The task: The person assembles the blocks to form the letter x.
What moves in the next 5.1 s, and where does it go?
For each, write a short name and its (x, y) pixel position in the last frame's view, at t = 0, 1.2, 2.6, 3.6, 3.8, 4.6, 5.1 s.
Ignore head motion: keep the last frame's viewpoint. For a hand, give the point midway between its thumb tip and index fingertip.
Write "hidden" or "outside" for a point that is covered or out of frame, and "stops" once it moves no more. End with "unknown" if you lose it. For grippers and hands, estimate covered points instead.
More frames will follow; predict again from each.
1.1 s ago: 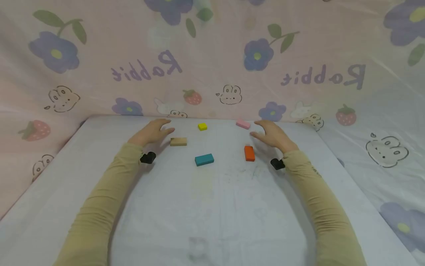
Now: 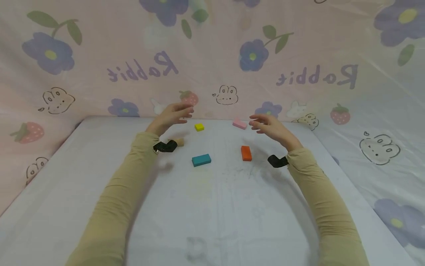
small yellow block: (199, 127) (199, 127) (199, 127) (199, 127) (200, 128) (203, 129) (207, 134)
left hand: (193, 108) (195, 119) (198, 126) (201, 127) (201, 128) (205, 129) (209, 135)
right hand: (253, 121) (250, 141) (246, 149) (245, 151) (245, 151) (246, 154) (245, 147)

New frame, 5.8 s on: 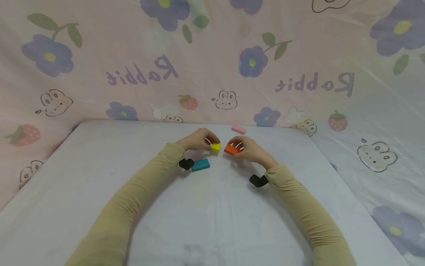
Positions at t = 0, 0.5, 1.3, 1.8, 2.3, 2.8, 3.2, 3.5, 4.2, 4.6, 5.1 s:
orange rectangular block: (232, 150) (230, 153) (228, 156) stops
left hand: (218, 146) (219, 150) (220, 152) (220, 151) (218, 150) (217, 150) (217, 150) (217, 150) (215, 140) (210, 142) (205, 151)
right hand: (234, 150) (230, 154) (229, 157) (228, 157) (231, 158) stops

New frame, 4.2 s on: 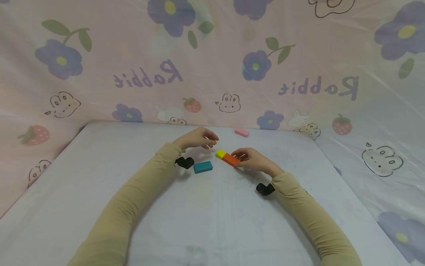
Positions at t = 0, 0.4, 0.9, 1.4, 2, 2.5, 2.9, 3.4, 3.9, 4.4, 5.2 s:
teal rectangular block: (203, 167) (203, 167) (203, 167) (203, 167) (203, 167) (203, 167) (203, 167) (204, 167) (207, 166) (210, 160) (213, 160)
left hand: (218, 142) (213, 144) (208, 153) (206, 165) (206, 168) (205, 169) (205, 169) (205, 169) (208, 167) (211, 162) (215, 164)

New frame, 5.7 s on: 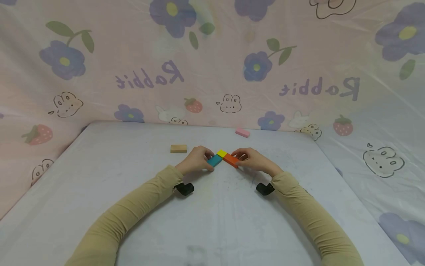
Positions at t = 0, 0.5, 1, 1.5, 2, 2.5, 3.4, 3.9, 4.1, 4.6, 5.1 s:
right hand: (235, 160) (235, 160) (236, 160) (236, 160) (236, 160) (239, 141) (251, 120) (253, 131) (253, 132) (250, 132) (247, 134)

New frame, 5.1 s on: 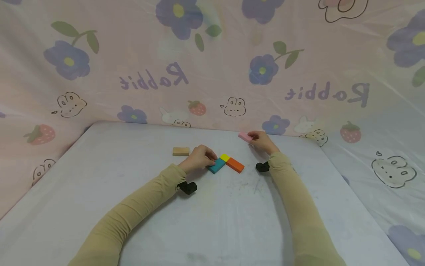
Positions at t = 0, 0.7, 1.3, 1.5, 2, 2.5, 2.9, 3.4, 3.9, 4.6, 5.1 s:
pink rectangular block: (245, 137) (245, 142) (245, 142) (245, 144) (242, 146) (236, 147) (232, 150) stops
right hand: (251, 138) (251, 142) (246, 142) (247, 144) (243, 145) (236, 146) (232, 150) (231, 153) (231, 153) (236, 145) (238, 147)

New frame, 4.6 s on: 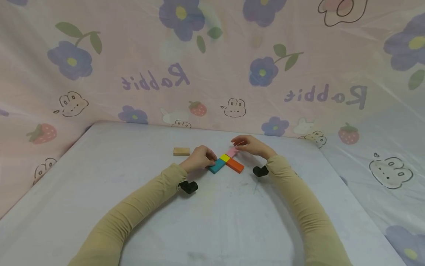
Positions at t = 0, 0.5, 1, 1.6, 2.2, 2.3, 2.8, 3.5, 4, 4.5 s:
left hand: (218, 163) (218, 163) (218, 163) (218, 162) (216, 154) (215, 151) (202, 141) (186, 136) (185, 140) (187, 148)

